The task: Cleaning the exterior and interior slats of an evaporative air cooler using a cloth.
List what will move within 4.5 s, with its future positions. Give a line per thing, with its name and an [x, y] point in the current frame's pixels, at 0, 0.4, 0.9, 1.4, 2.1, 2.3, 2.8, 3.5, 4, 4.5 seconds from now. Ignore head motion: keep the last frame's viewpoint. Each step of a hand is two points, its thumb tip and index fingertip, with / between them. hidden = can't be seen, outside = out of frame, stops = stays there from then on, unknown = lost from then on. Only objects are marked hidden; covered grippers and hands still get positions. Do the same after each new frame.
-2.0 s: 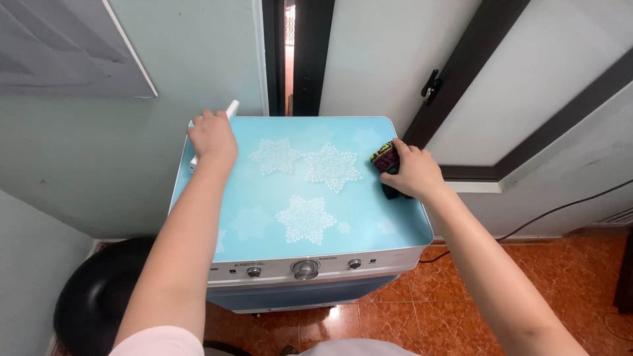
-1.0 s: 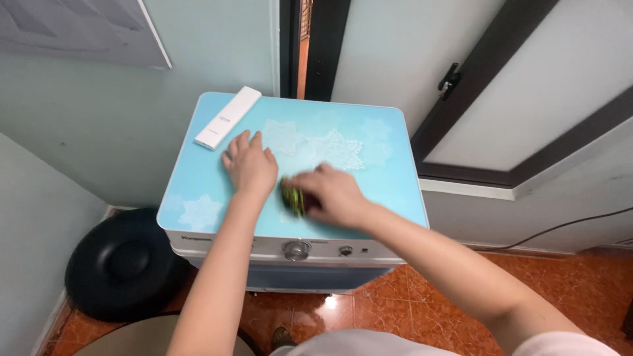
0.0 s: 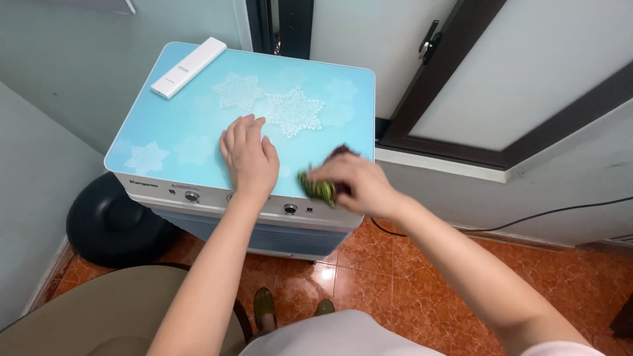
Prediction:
multicolored patterned cloth: [325, 181] [385, 81] [284, 175] [402, 210] [363, 205] [378, 170] [375, 93] [377, 90] [376, 144] [341, 220]
left hand: [266, 140]/[262, 121] [265, 133]/[257, 116] [255, 130]/[243, 111] [265, 129]/[251, 112] [338, 129]/[336, 115] [361, 153]/[362, 130] [365, 162]/[366, 140] [364, 161]/[365, 140] [360, 148]/[367, 110] [339, 172]/[336, 144]
right hand: [339, 192]/[312, 178] [389, 87]/[382, 64] [295, 178]/[273, 166] [412, 215]/[393, 207] [364, 217]/[358, 207] [374, 188]/[386, 158] [372, 87]/[374, 82] [370, 97]/[383, 78] [373, 157]/[382, 134] [318, 243]/[307, 230]

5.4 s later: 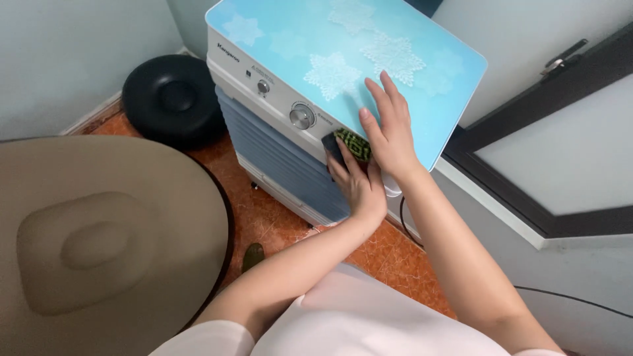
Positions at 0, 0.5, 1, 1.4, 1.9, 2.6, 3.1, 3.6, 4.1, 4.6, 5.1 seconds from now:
multicolored patterned cloth: [348, 147] [295, 110] [292, 105] [289, 94] [264, 100] [276, 105] [229, 86] [340, 164] [373, 181] [379, 188] [290, 126]
left hand: [377, 157]/[338, 139] [301, 118]/[282, 112] [298, 114]/[276, 105] [288, 110]/[269, 93] [270, 109]/[250, 99] [283, 115]/[268, 109] [240, 93]/[220, 93] [359, 170]/[331, 168] [392, 188]/[355, 181] [399, 192]/[358, 189] [303, 133]/[281, 130]
right hand: [364, 110]/[371, 82] [352, 109]/[360, 83] [345, 113]/[353, 90] [346, 109]/[353, 89] [291, 94]/[299, 61] [292, 95]/[306, 58] [342, 85]/[345, 56] [360, 128]/[371, 99] [367, 128]/[372, 106] [368, 130]/[371, 108] [365, 128]/[370, 101]

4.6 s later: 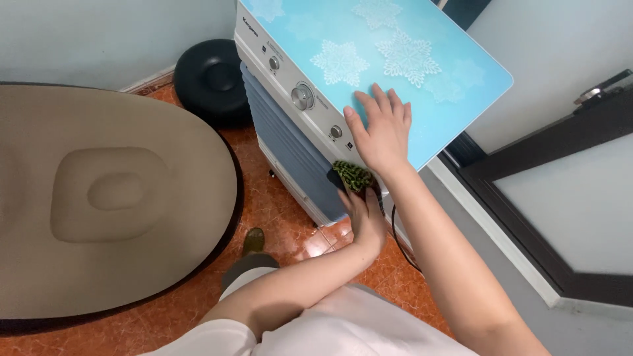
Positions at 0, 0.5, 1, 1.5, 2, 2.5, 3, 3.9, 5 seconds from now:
multicolored patterned cloth: [352, 177] [289, 101] [263, 25] [248, 28] [276, 21] outside [292, 28] [295, 18] outside
left hand: [368, 185]/[334, 174] [298, 110]/[281, 104] [251, 21]/[257, 24] [238, 30]/[250, 29] [264, 24]/[282, 20] outside [289, 16]/[298, 31] [291, 16]/[301, 21] outside
right hand: [346, 113]/[358, 95] [345, 111]/[359, 88] [251, 6]/outside [230, 8]/outside outside outside outside outside outside

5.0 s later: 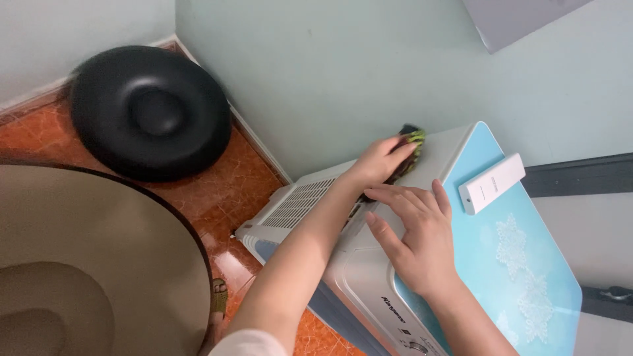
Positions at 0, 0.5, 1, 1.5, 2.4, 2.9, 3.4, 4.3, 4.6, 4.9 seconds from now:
multicolored patterned cloth: [407, 148] [386, 178] [330, 202] outside outside [536, 269] [519, 284] [525, 303] [556, 293] [517, 355]
left hand: [413, 143]/[413, 146] [395, 188]/[391, 194] [335, 199]/[328, 200] outside/[558, 327] outside outside outside outside outside outside
right hand: [371, 218]/[370, 192] [372, 219]/[374, 193] [376, 191]/[372, 172] outside outside [544, 274]/[532, 258] [524, 290]/[521, 277] [519, 314]/[531, 297] [546, 308]/[558, 283] outside

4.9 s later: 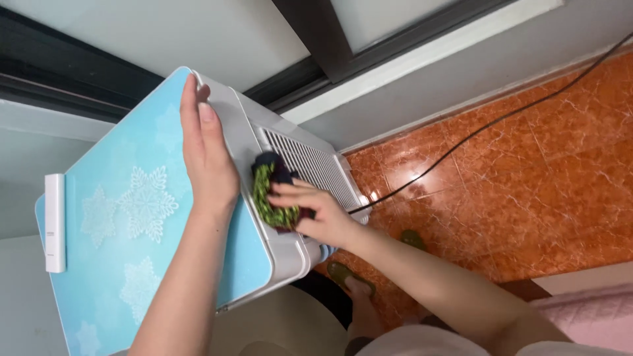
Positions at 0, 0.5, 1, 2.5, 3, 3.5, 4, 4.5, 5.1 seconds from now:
multicolored patterned cloth: [274, 192] [287, 180] [289, 221] [290, 191] [296, 198] [282, 174] [276, 159] [267, 148] [281, 139]
left hand: [206, 110]/[191, 76] [202, 108]/[194, 80] [198, 102]/[193, 74] [198, 103]/[193, 81] [203, 105]/[195, 85] [202, 106]/[195, 87] [206, 107]/[201, 89] stops
right hand: [289, 221]/[270, 200] [303, 196]/[279, 161] [301, 229]/[285, 225] [302, 203]/[284, 187] [313, 206]/[292, 192] [297, 180]/[280, 169] [287, 163]/[272, 151] [277, 151]/[263, 136] [273, 132]/[271, 131]

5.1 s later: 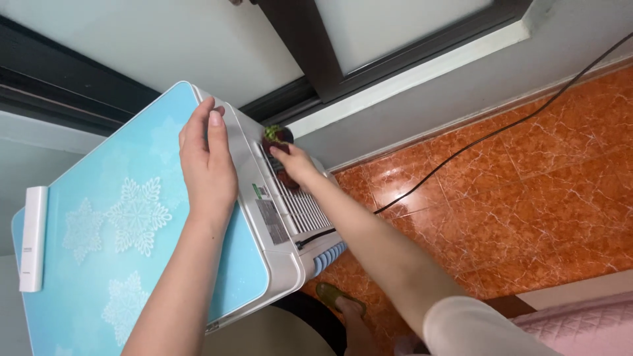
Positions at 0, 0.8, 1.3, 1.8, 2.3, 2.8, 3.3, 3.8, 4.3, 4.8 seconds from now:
multicolored patterned cloth: [279, 148] [297, 204] [298, 204] [299, 214] [318, 252] [320, 232] [350, 247] [269, 294] outside outside
left hand: [213, 114]/[210, 98] [217, 115]/[212, 101] [216, 114]/[214, 101] [219, 116]/[215, 104] [217, 116]/[213, 103] [219, 118]/[213, 106] [211, 118]/[200, 106] [303, 331]/[251, 266] outside outside
right hand: [272, 141]/[269, 140] [299, 216]/[288, 208] [311, 209]/[300, 199] [310, 213]/[291, 208] [326, 272]/[314, 251] [325, 241]/[319, 230] [347, 234]/[336, 226] [301, 290]/[266, 256] outside outside

